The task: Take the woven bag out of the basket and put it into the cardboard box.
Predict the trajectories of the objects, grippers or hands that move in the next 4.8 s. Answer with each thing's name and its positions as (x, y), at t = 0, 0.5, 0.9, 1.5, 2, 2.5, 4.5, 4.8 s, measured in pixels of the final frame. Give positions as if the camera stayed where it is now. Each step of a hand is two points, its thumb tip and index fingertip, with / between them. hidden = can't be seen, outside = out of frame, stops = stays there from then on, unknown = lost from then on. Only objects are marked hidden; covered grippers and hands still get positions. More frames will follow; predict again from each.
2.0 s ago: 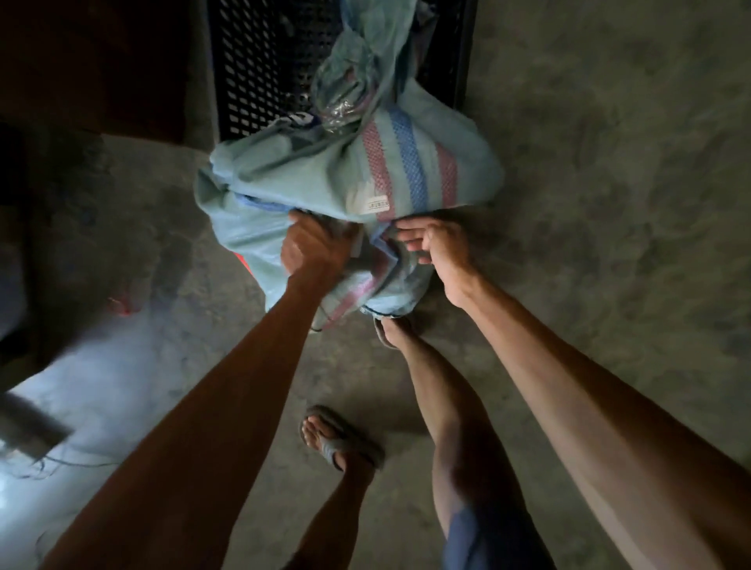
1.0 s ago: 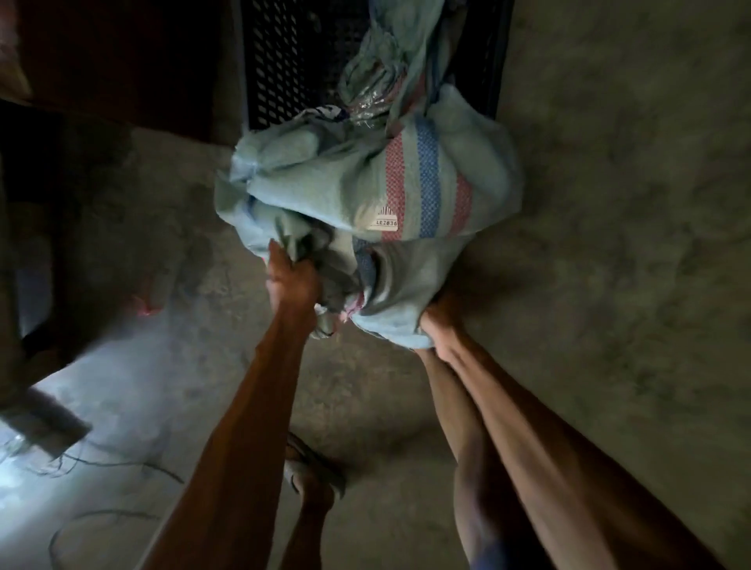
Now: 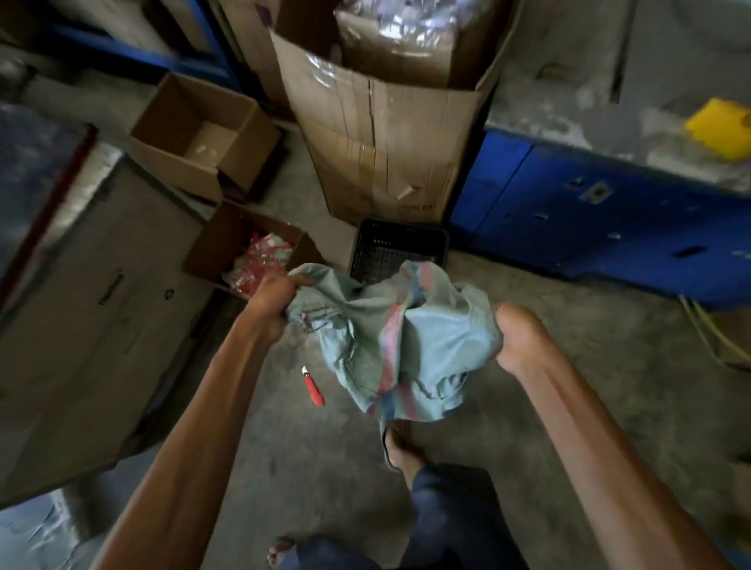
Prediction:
light blue striped woven bag: (393, 335) (405, 319) (402, 269) (380, 270) (388, 253) (395, 158) (531, 78) (636, 78)
left hand: (311, 286)/(319, 284) (324, 292)/(327, 292) (305, 144)/(298, 158) (247, 44)/(225, 59) unknown
right hand: (485, 310)/(467, 313) (491, 285)/(483, 308) (478, 123)/(481, 131) outside unknown

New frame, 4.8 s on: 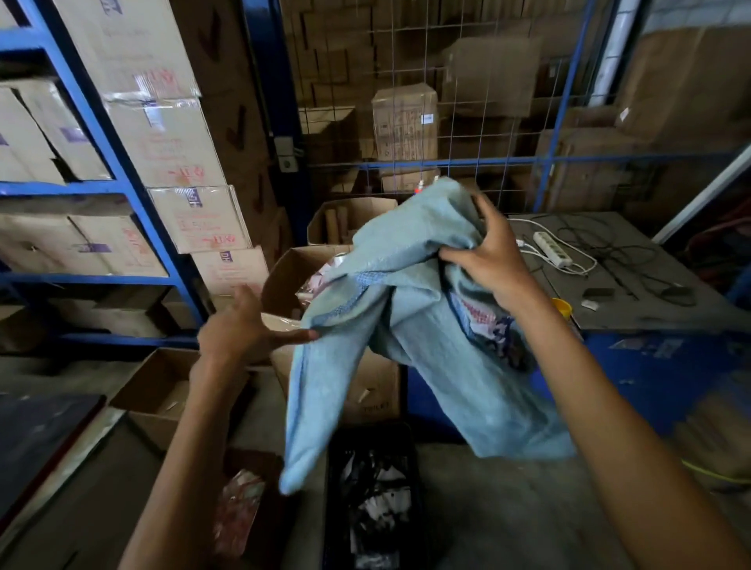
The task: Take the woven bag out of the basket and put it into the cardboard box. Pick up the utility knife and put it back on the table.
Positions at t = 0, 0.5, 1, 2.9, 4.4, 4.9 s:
light blue striped woven bag: (417, 306) (389, 320) (329, 336) (224, 497) hidden (214, 486)
left hand: (326, 337)/(273, 305) (352, 281)/(344, 263) (289, 273)/(298, 282) (212, 498)/(214, 516) outside outside
right hand: (436, 252)/(455, 197) (438, 251)/(456, 179) (357, 371)/(385, 310) (213, 493)/(225, 475) outside outside

